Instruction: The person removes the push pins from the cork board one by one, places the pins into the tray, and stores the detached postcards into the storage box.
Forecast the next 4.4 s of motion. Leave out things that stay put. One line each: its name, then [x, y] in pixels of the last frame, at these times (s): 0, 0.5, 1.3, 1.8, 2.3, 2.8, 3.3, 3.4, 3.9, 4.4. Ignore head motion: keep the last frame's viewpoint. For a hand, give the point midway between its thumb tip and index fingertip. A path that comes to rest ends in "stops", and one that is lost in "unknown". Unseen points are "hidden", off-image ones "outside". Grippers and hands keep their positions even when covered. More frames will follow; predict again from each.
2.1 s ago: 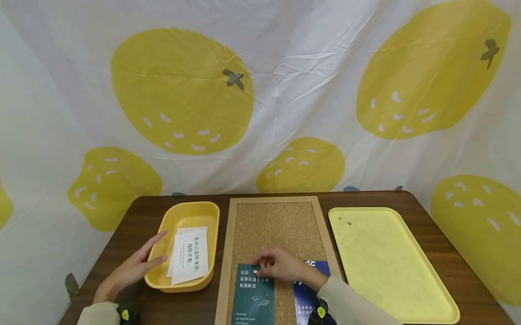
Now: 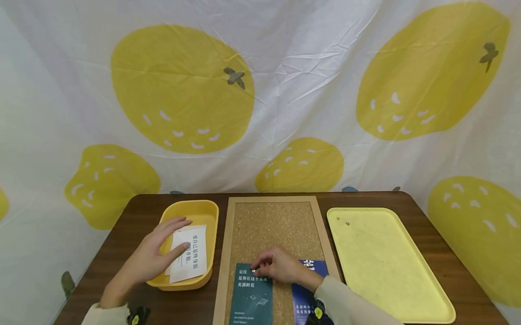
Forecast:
left hand: [198, 229] [218, 240] [247, 271] [256, 296] [260, 307] [261, 314] stops

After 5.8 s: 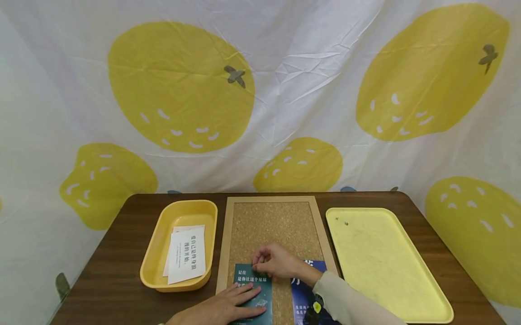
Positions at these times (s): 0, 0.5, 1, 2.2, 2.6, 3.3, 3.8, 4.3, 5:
small metal push pin: [254, 267] [258, 262] [263, 258] [301, 240] [310, 238] [330, 234] [343, 234] [349, 234] [349, 236]
right hand: [258, 263] [260, 259] [265, 255] [302, 237] [311, 235] [329, 231] [340, 229] [345, 229] [346, 231]

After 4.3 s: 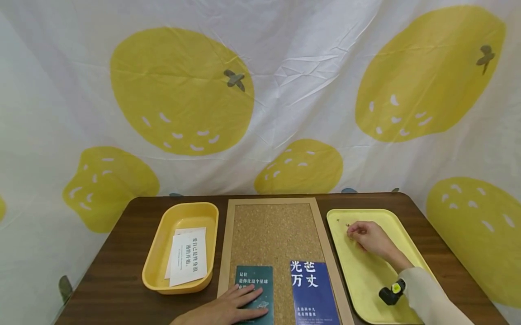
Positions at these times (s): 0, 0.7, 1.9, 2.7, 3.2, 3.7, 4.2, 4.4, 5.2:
right hand: [346, 230] [347, 232] [345, 233] [346, 229] [338, 226] [323, 228] [312, 232] [308, 234] [293, 242]

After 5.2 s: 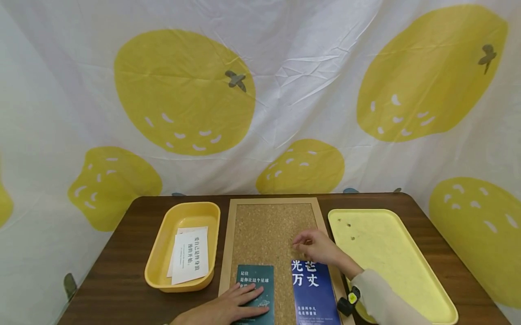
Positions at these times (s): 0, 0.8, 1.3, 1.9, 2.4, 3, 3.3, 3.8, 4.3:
right hand: [295, 242] [283, 250] [279, 252] [275, 254] [272, 259] stops

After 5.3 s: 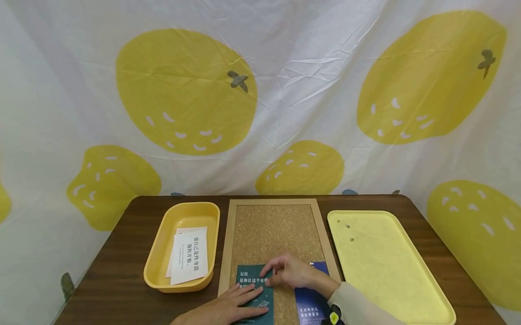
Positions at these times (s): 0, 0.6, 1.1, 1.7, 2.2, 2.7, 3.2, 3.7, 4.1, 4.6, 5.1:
left hand: [262, 314] [263, 314] [263, 312] [261, 294] [251, 276] [230, 262] [209, 250] [192, 241] [184, 236] [173, 234] [172, 236]

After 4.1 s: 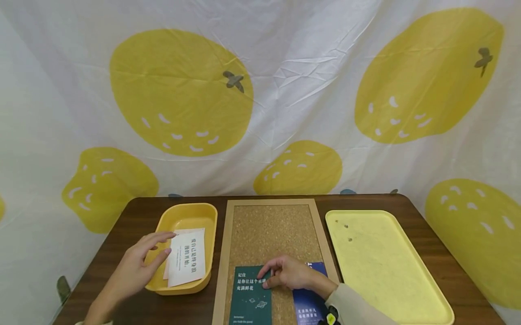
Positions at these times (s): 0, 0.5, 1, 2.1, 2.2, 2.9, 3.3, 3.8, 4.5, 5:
dark green postcard: [252, 299] [252, 299] [252, 298] [251, 298] [251, 298] [252, 298] [253, 297] [252, 296] [245, 282] [236, 271]
left hand: [181, 238] [170, 235] [170, 237] stops
right hand: [264, 276] [264, 276] [264, 276] [264, 275] [264, 275] [264, 275] [264, 273] [263, 271] [256, 256] [249, 247]

